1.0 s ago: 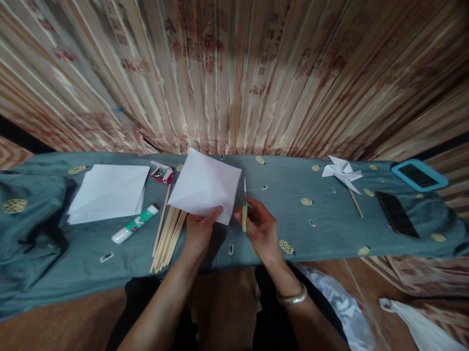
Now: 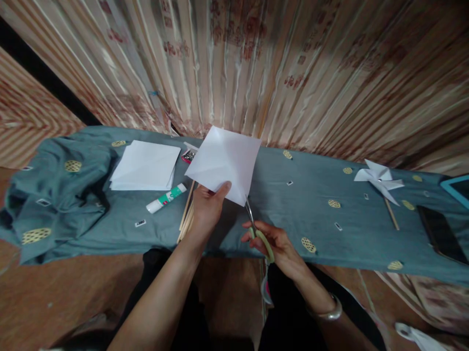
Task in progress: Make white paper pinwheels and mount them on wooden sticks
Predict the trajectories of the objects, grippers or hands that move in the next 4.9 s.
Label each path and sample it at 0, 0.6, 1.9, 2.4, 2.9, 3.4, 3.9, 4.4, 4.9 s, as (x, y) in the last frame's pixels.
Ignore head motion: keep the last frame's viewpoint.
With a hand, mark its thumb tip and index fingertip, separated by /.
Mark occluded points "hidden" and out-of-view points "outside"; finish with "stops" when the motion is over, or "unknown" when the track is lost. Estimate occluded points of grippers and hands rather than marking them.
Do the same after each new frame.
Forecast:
creased white paper square: (225, 165) (237, 166) (234, 167) (234, 166) (239, 169) (241, 171) (243, 175) (245, 176) (246, 178)
left hand: (232, 182)/(227, 178) (239, 185)/(237, 186) (237, 186)/(235, 186) (237, 186)/(234, 183) (239, 188)/(238, 188) (242, 190)/(239, 190) (244, 193)/(240, 193) (246, 195)/(242, 199) (247, 198)/(243, 201)
right hand: (249, 240)/(243, 229) (253, 230)/(243, 224) (249, 236)/(243, 224) (247, 237)/(245, 224) (247, 235)/(244, 222) (247, 234)/(244, 221) (250, 231)/(246, 224) (252, 229)/(252, 231) (252, 228)/(252, 231)

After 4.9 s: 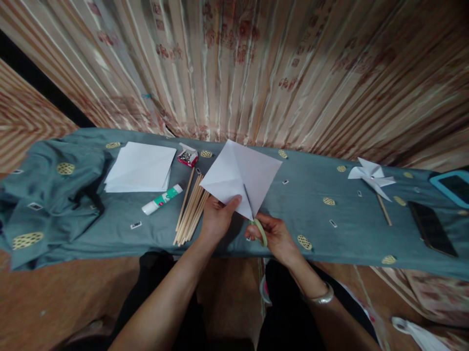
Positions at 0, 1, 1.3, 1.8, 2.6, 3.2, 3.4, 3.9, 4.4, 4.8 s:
creased white paper square: (241, 177) (240, 177) (242, 179) (226, 175) (269, 183) (226, 171) (227, 171) stops
green-handled scissors: (254, 218) (254, 218) (254, 219) (268, 229) (304, 192) (269, 227) (261, 232) stops
left hand: (242, 197)/(238, 200) (242, 197)/(237, 201) (242, 197)/(237, 201) (229, 193)/(223, 187) (237, 194)/(237, 189) (214, 176)/(207, 167) (216, 176)/(209, 167) (221, 178)/(213, 169) (220, 178)/(214, 169) (218, 177)/(207, 165)
right hand: (247, 227)/(248, 230) (246, 225)/(248, 231) (246, 226)/(250, 232) (263, 237)/(258, 228) (284, 193)/(286, 191) (270, 234)/(254, 230) (257, 246)/(248, 239) (254, 244)/(248, 239) (252, 246)/(247, 238) (250, 249)/(247, 238)

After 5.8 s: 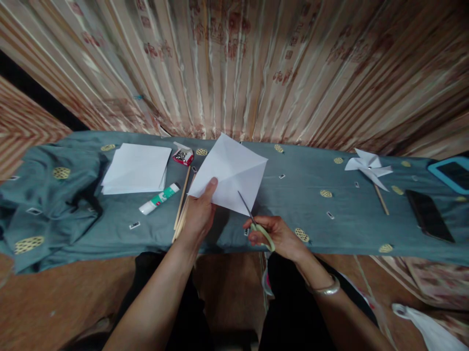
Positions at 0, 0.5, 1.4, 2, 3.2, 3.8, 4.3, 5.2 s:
creased white paper square: (229, 175) (233, 177) (236, 178) (238, 179) (272, 184) (243, 187) (218, 172) (232, 174)
green-handled scissors: (254, 222) (255, 223) (255, 222) (255, 222) (305, 189) (278, 195) (261, 229) (261, 228)
left hand: (216, 178)/(211, 169) (221, 180)/(214, 170) (224, 182)/(218, 174) (224, 182)/(220, 175) (240, 199)/(245, 186) (229, 186)/(227, 178) (203, 175)/(202, 165) (215, 177)/(211, 168)
right hand: (246, 239)/(246, 231) (245, 237)/(244, 229) (243, 234)/(244, 228) (242, 234)/(243, 230) (284, 192)/(289, 194) (260, 200)/(264, 198) (252, 241)/(253, 241) (251, 239)/(254, 240)

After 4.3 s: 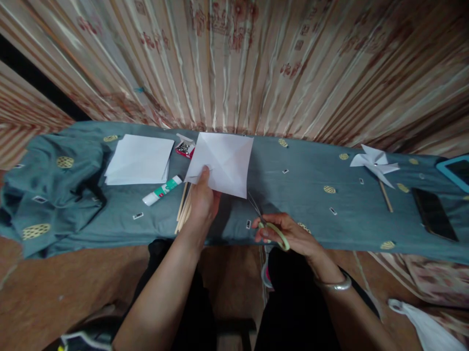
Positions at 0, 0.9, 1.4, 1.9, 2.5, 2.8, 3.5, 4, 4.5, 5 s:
creased white paper square: (221, 164) (235, 167) (235, 167) (236, 167) (235, 167) (235, 167) (236, 169) (240, 172) stops
left hand: (207, 167)/(205, 157) (219, 169)/(215, 160) (219, 169)/(215, 159) (220, 170)/(214, 159) (219, 170)/(216, 160) (219, 169)/(214, 159) (220, 172)/(218, 162) (224, 173)/(220, 163) (223, 174)/(221, 163) (227, 175)/(223, 167)
right hand: (255, 233)/(255, 234) (253, 231)/(256, 233) (254, 232)/(257, 233) (254, 232)/(257, 232) (255, 233)/(255, 231) (254, 234)/(255, 230) (253, 235)/(255, 228) (253, 233)/(255, 227) stops

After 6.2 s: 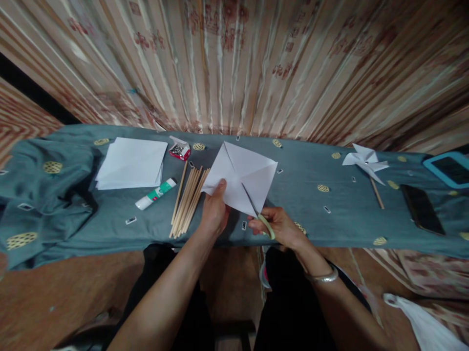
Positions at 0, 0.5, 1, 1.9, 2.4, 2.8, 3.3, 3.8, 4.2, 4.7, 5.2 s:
creased white paper square: (240, 177) (242, 178) (222, 168) (253, 183) (243, 177) (217, 163) (229, 164) stops
green-handled scissors: (259, 215) (259, 216) (266, 219) (293, 182) (281, 183) (261, 219) stops
left hand: (225, 179)/(222, 171) (226, 180)/(221, 171) (206, 173)/(203, 163) (226, 175)/(245, 179) (231, 178)/(232, 169) (199, 169)/(203, 159) (212, 171)/(215, 162) (212, 171)/(216, 163) (212, 171)/(215, 163) (212, 171)/(215, 163) (210, 172)/(211, 162)
right hand: (247, 225)/(251, 225) (247, 228)/(255, 229) (260, 234)/(261, 230) (273, 185)/(277, 182) (262, 183)/(265, 183) (255, 225)/(249, 226) (257, 226)/(250, 228) (260, 224)/(250, 226) (259, 225)/(250, 227) (257, 228)/(251, 227) (256, 231)/(251, 228)

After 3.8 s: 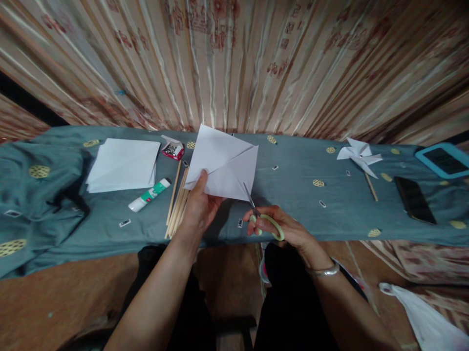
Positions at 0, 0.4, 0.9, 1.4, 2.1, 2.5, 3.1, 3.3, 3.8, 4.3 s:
left hand: (205, 170)/(209, 162) (205, 170)/(209, 161) (205, 170)/(208, 162) (203, 171)/(204, 161) (205, 172)/(208, 162) (209, 173)/(212, 164) (209, 175)/(211, 166) (209, 175)/(212, 167) (209, 175)/(212, 166) (213, 176)/(215, 168)
right hand: (254, 221)/(245, 224) (253, 223)/(245, 225) (251, 226)/(246, 225) (250, 229)/(246, 226) (249, 227)/(248, 226) (247, 227)/(248, 226) (244, 223)/(246, 225) (243, 222)/(244, 223) stops

